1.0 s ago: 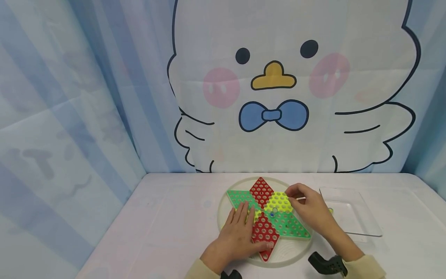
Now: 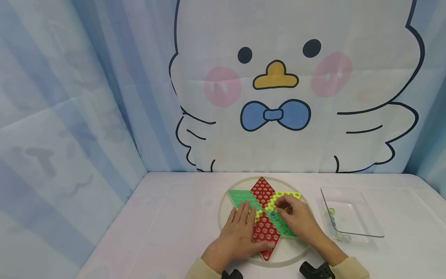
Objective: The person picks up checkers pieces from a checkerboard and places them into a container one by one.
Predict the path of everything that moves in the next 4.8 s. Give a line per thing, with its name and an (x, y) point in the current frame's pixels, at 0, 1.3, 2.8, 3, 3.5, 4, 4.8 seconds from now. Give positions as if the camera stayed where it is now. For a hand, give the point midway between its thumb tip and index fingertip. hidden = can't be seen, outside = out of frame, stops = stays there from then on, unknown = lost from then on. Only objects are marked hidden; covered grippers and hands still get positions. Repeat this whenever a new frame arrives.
clear green glass marble: (276, 210) (277, 208) (297, 189) (300, 187) (312, 185) (324, 184) (336, 189)
right hand: (276, 206) (277, 203) (298, 187) (301, 185) (312, 181) (325, 178) (335, 185)

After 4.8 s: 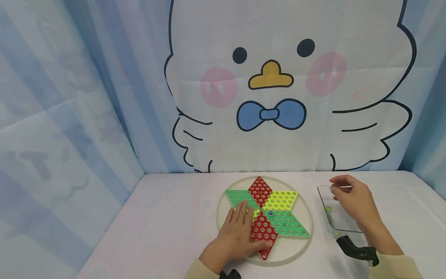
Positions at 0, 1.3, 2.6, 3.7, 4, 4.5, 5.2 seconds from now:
clear green glass marble: (332, 188) (332, 200) hidden hidden hidden hidden hidden
right hand: (331, 183) (333, 198) (330, 191) (312, 183) (304, 186) (294, 190) (278, 202)

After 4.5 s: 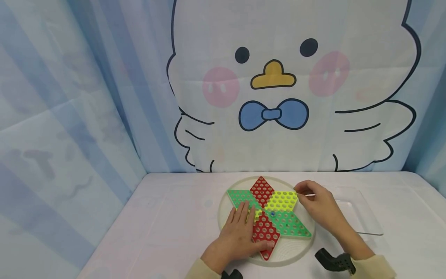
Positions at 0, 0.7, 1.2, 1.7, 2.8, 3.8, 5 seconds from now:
blue glass marble: (272, 214) (272, 214) (272, 214) (272, 214) (276, 206) (299, 190) (334, 186)
right hand: (296, 190) (280, 202) (276, 206) (274, 207) (275, 204) (299, 187) (334, 181)

